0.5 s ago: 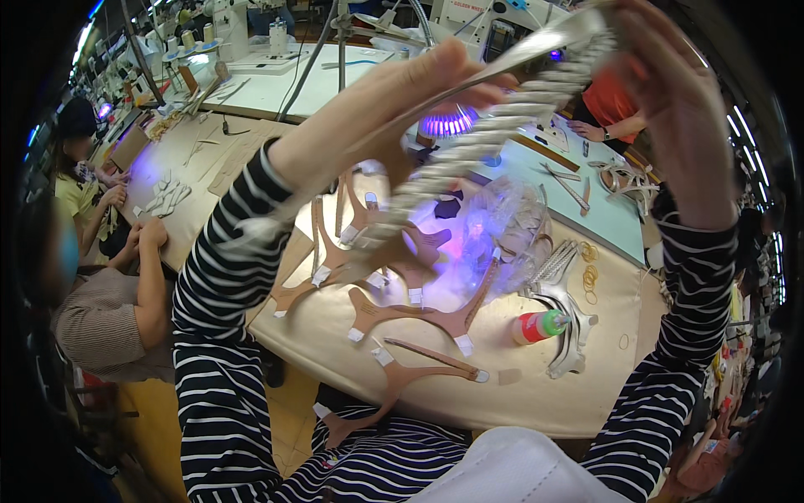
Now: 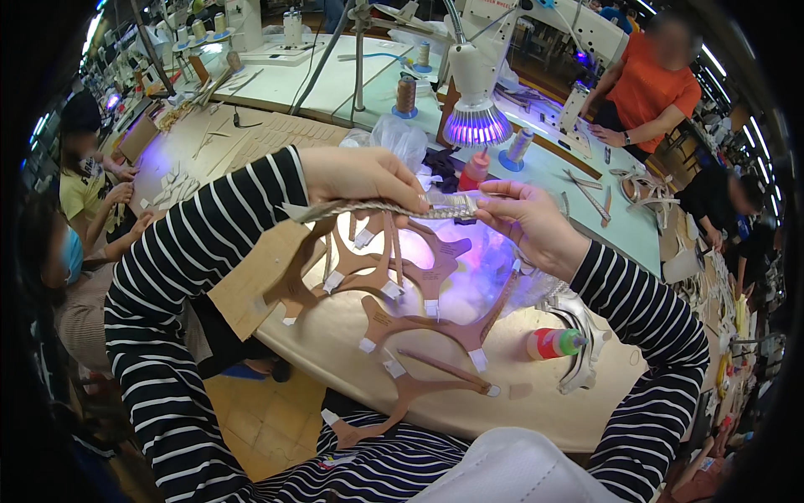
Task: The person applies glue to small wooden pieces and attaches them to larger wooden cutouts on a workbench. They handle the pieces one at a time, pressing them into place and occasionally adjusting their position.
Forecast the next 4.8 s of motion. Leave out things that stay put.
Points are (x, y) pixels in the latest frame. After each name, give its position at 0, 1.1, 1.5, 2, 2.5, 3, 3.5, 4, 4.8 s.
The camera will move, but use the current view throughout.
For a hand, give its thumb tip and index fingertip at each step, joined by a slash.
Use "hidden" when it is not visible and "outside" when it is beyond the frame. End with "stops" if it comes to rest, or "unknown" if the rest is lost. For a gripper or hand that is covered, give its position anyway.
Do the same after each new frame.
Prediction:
silver and tan braided sandal upper: (392, 211) (414, 177) (411, 176) (410, 177) (515, 218) (646, 182) (639, 177) hidden hidden
left hand: (423, 205)/(418, 215) (439, 178)/(430, 182) (439, 178)/(430, 183) (438, 180)/(428, 183) (513, 204)/(506, 218) (521, 219)/(543, 200) unknown
right hand: (484, 198)/(480, 188) (490, 176)/(481, 169) (490, 176)/(480, 167) (490, 177)/(480, 168) (600, 180)/(582, 169) (731, 196)/(728, 180) (679, 214)/(679, 212) (676, 358)/(665, 346) (517, 394)/(513, 384)

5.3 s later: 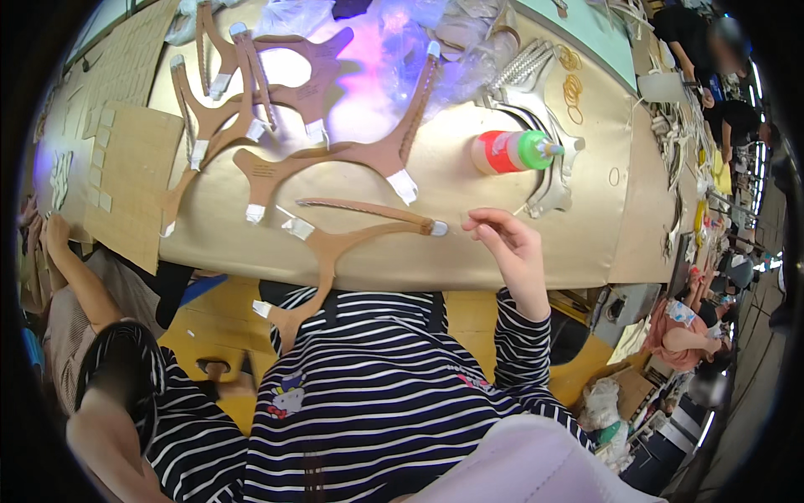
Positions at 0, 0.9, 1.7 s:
silver and tan braided sandal upper: (329, 245) (333, 243) (298, 197)
glue bottle with green cap and red label: (511, 151) (512, 149) (596, 182)
right hand: (479, 229)/(470, 213) (546, 160)/(502, 134) (581, 186)/(611, 155)

